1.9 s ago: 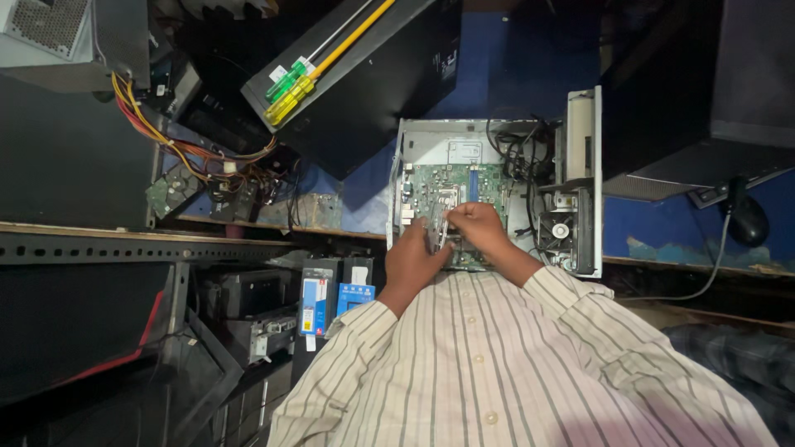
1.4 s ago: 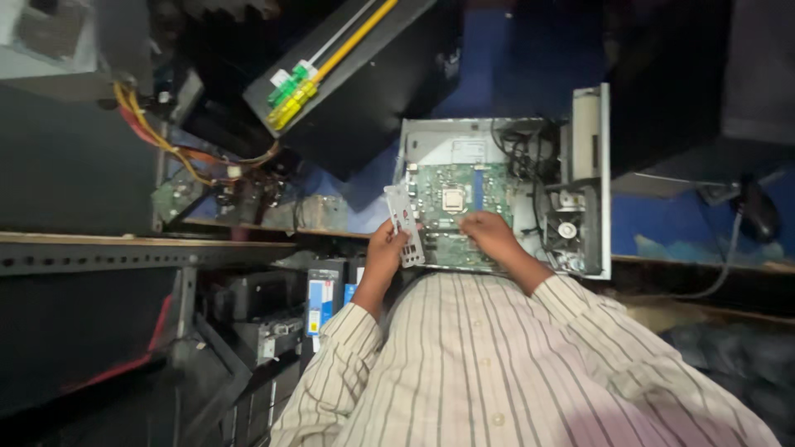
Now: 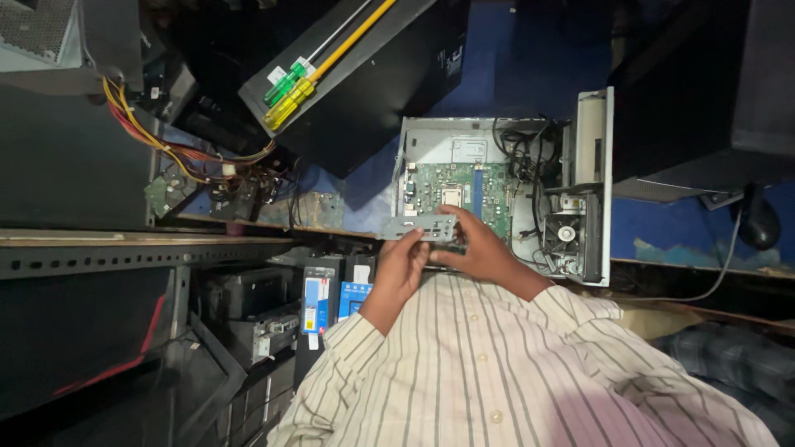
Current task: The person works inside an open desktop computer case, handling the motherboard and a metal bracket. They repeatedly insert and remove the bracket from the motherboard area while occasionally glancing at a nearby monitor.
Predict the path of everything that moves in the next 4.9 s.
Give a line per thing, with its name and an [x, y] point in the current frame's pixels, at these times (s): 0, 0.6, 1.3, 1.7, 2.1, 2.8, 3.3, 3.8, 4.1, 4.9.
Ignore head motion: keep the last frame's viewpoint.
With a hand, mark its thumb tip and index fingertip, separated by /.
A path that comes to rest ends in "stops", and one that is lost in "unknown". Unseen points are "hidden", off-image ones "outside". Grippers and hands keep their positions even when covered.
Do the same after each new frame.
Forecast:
silver metal I/O shield bracket: [417, 228] [459, 238] [398, 225] [386, 183] [394, 155] [388, 157] [404, 139] [401, 142] [402, 142] [412, 154]
left hand: [416, 233]/[418, 230] [444, 271]/[435, 262] [406, 242]/[402, 236] [393, 201]/[385, 199] [398, 171]/[393, 170] [388, 170]/[384, 167] [406, 152]/[397, 146] [401, 152]/[395, 144] [400, 150]/[395, 135] [402, 144]/[401, 140]
right hand: [438, 256]/[441, 211] [464, 247]/[473, 219] [472, 219]/[480, 205] [459, 211]/[474, 211] [459, 199]/[471, 190] [401, 182]/[398, 145] [420, 170]/[413, 132] [406, 150]/[404, 128] [402, 134]/[398, 133] [418, 132]/[419, 142]

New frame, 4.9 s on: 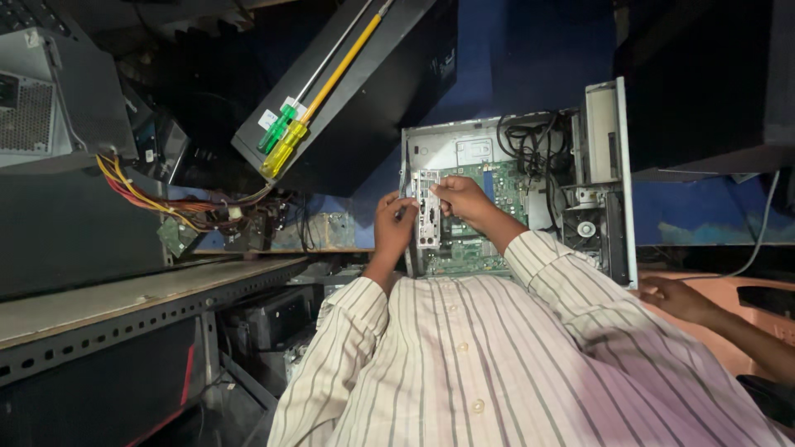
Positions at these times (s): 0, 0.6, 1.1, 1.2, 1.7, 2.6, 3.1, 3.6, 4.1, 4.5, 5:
silver metal I/O shield bracket: [429, 210] [431, 211] [423, 219] [436, 232] [437, 230] [439, 242] [431, 254] [437, 255] [438, 272] [398, 241] [379, 215]
left hand: [417, 203]/[415, 198] [417, 225]/[418, 220] [402, 225]/[409, 216] [407, 227]/[416, 216] [423, 225]/[429, 209] [426, 248]/[430, 235] [433, 259]/[430, 253] [435, 263]/[435, 259] [431, 274]/[434, 267] [399, 254]/[393, 242] [384, 218]/[378, 218]
right hand: [431, 186]/[433, 195] [438, 190]/[439, 197] [454, 189]/[432, 210] [447, 211]/[433, 217] [445, 232]/[443, 234] [448, 238]/[439, 237] [458, 241]/[447, 251] [466, 265]/[464, 272] [463, 279]/[457, 282] [432, 272]/[431, 267] [391, 241]/[393, 228]

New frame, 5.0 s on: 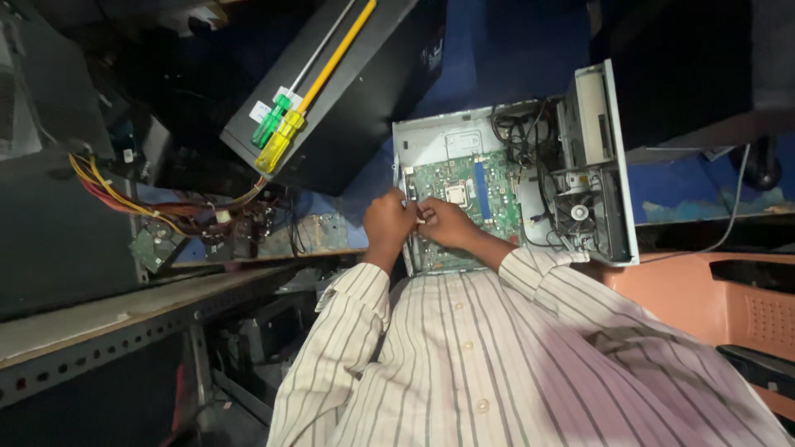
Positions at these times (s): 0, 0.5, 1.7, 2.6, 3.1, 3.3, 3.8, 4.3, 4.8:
silver metal I/O shield bracket: [405, 199] [351, 202] [314, 227] [398, 207] [417, 227] [412, 224] [395, 220] [393, 210] [392, 207]
left hand: [411, 202]/[403, 202] [356, 217]/[350, 214] [320, 238]/[315, 236] [400, 218]/[393, 213] [401, 229]/[398, 224] [372, 231]/[375, 229] [379, 208]/[396, 210] [382, 202]/[395, 201] [375, 197]/[395, 201]
right hand: [417, 227]/[417, 214] [387, 172]/[385, 153] [346, 195]/[341, 184] [406, 198]/[408, 209] [417, 206]/[426, 219] [408, 207]/[418, 218] [388, 209]/[392, 213] [392, 204]/[392, 204] [393, 212]/[391, 203]

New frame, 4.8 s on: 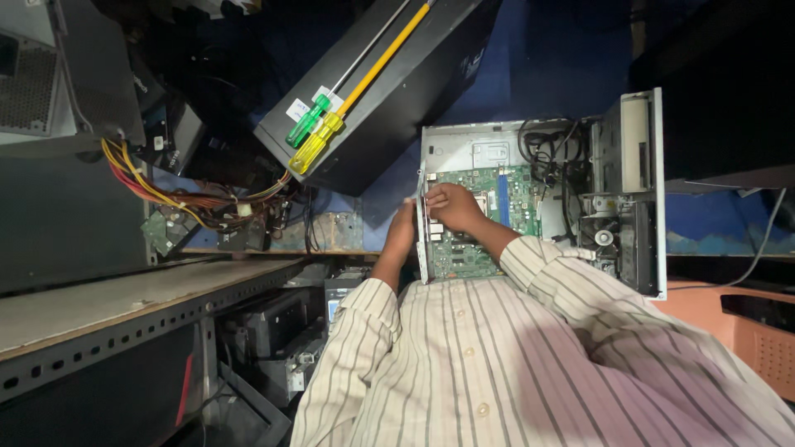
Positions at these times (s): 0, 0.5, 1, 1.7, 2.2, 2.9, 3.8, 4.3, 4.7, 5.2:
silver metal I/O shield bracket: [425, 204] [427, 200] [430, 192] [442, 181] [435, 176] [434, 171] [437, 165] [441, 164] [445, 163] [477, 149]
left hand: [409, 193]/[428, 198] [433, 204]/[430, 195] [443, 197]/[435, 188] [451, 187]/[444, 165] [453, 189]/[442, 164] [452, 187]/[440, 146] [452, 173]/[444, 142] [450, 179]/[438, 169] [453, 176]/[444, 173] [493, 155]/[481, 142]
right hand: [424, 210]/[424, 199] [425, 213]/[426, 199] [433, 210]/[430, 196] [450, 173]/[453, 163] [435, 172]/[444, 166] [433, 174]/[440, 177] [444, 156]/[442, 144] [448, 154]/[448, 144] [452, 151]/[451, 137] [479, 139]/[478, 125]

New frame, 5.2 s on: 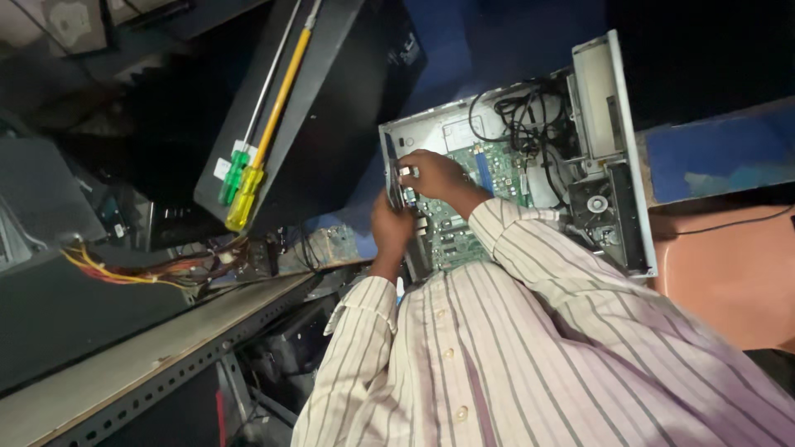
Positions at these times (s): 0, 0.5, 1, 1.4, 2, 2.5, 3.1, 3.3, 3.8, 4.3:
silver metal I/O shield bracket: [396, 191] [426, 183] [424, 191] [406, 201] [396, 213] [391, 214] [388, 212] [385, 212] [379, 206] [374, 201]
left hand: [411, 197]/[398, 184] [441, 188]/[433, 171] [443, 198]/[430, 196] [422, 211]/[411, 210] [408, 228]/[400, 223] [404, 229]/[393, 218] [400, 224]/[385, 192] [397, 222]/[380, 191] [393, 219]/[390, 198] [392, 212]/[387, 192]
right hand: [397, 180]/[395, 163] [428, 170]/[427, 156] [435, 177]/[429, 162] [433, 224]/[424, 206] [427, 259]/[419, 241] [421, 261]/[409, 240] [413, 234]/[408, 224] [405, 200]/[397, 182] [392, 187]/[385, 178] [390, 184]/[383, 174]

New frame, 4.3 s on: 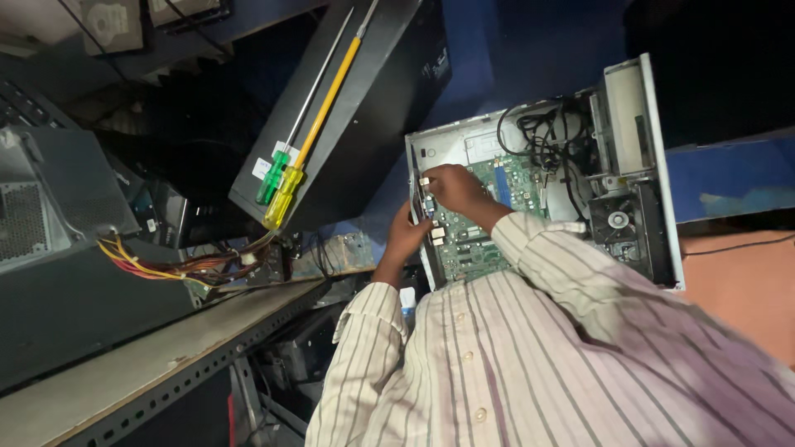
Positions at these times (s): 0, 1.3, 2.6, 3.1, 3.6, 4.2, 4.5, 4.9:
silver metal I/O shield bracket: [416, 202] [404, 216] [439, 208] [444, 200] [442, 207] [444, 206] [445, 204] [443, 197]
left hand: [436, 214]/[430, 194] [418, 233]/[417, 220] [463, 218]/[442, 203] [474, 201]/[439, 190] [469, 216]/[444, 209] [467, 222]/[443, 216] [480, 215]/[438, 210] [466, 216]/[444, 214]
right hand: [431, 187]/[424, 177] [415, 216]/[412, 200] [453, 220]/[436, 205] [466, 212]/[448, 193] [487, 260]/[482, 251] [641, 249]/[643, 223] [683, 247]/[687, 231] [698, 245]/[698, 235]

